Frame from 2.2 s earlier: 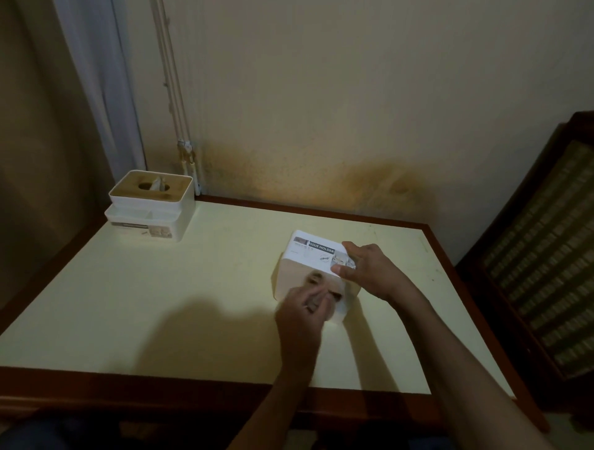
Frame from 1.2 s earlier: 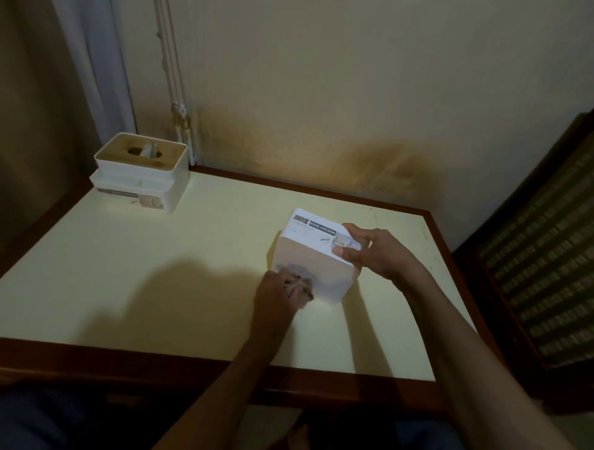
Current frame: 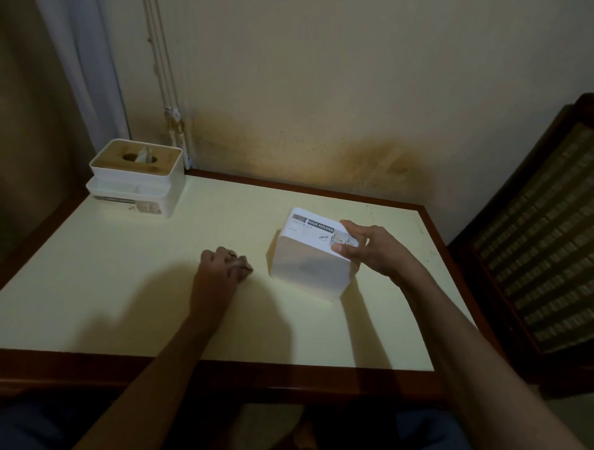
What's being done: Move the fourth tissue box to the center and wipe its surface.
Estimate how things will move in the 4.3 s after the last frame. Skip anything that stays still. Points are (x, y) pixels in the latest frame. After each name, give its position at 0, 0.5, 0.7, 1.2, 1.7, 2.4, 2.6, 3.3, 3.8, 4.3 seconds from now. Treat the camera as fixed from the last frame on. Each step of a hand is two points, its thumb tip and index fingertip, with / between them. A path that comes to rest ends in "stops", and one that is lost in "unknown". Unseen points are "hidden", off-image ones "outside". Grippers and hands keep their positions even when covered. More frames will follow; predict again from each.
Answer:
white tissue box with wooden lid: (315, 252) (312, 255) (313, 270) (309, 278) (304, 277) stops
left hand: (237, 272)/(229, 263) (282, 255)/(277, 251) (281, 292)/(276, 277) (272, 311)/(265, 299) (262, 316)/(259, 301) (308, 241)/(313, 238) (306, 247)/(314, 240) (307, 240)/(306, 237) (281, 218)/(286, 209) (245, 282)/(246, 268)
right hand: (335, 244)/(335, 225) (331, 266)/(337, 231) (327, 295)/(343, 259) (324, 315)/(348, 280) (320, 319)/(343, 288) (331, 265)/(338, 239) (331, 265)/(333, 243) stops

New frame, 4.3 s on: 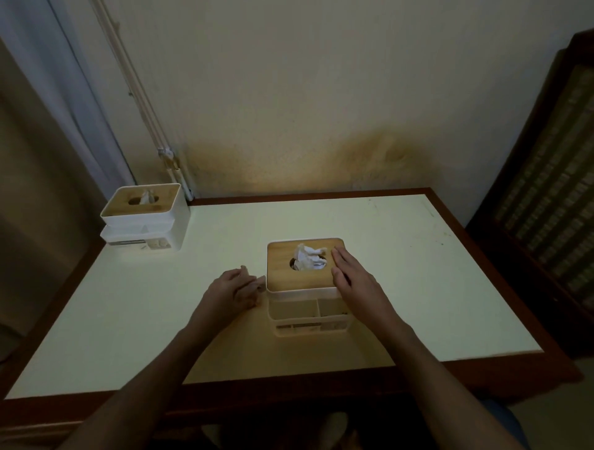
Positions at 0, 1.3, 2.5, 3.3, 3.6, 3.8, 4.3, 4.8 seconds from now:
crumpled beige cloth: (249, 289) (285, 205) (393, 250) (435, 242) (473, 236) (444, 228) (389, 218) (428, 210)
left hand: (256, 299)/(256, 284) (286, 199)/(280, 187) (381, 249)/(379, 240) (434, 243)/(430, 236) (487, 246)/(483, 238) (451, 230)/(444, 221) (398, 216)/(387, 210) (437, 211)/(429, 203)
right hand: (336, 267)/(333, 246) (328, 251)/(324, 237) (477, 271)/(474, 257) (483, 272)/(475, 264) (486, 279)/(484, 259) (482, 279)/(474, 272) (477, 270)/(467, 256) (471, 275)/(464, 267)

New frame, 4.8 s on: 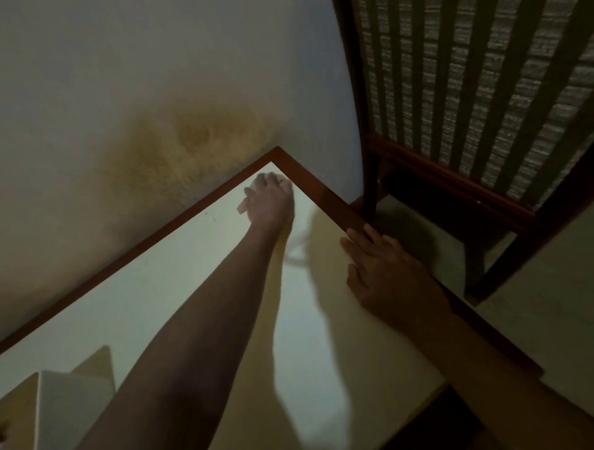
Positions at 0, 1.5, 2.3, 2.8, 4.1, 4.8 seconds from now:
white tissue box with wooden lid: (48, 410) (48, 410) (48, 410) (63, 437) (164, 258) (245, 191)
crumpled beige cloth: (266, 193) (290, 298) (276, 348) stops
left hand: (282, 185)/(274, 175) (308, 307)/(314, 285) (233, 402)/(220, 344) outside (61, 336)/(46, 301) (199, 209)/(190, 199)
right hand: (350, 266)/(346, 246) (348, 265)/(340, 231) (298, 312)/(296, 274) outside/(30, 413) (129, 258)/(112, 230) (253, 170)/(244, 161)

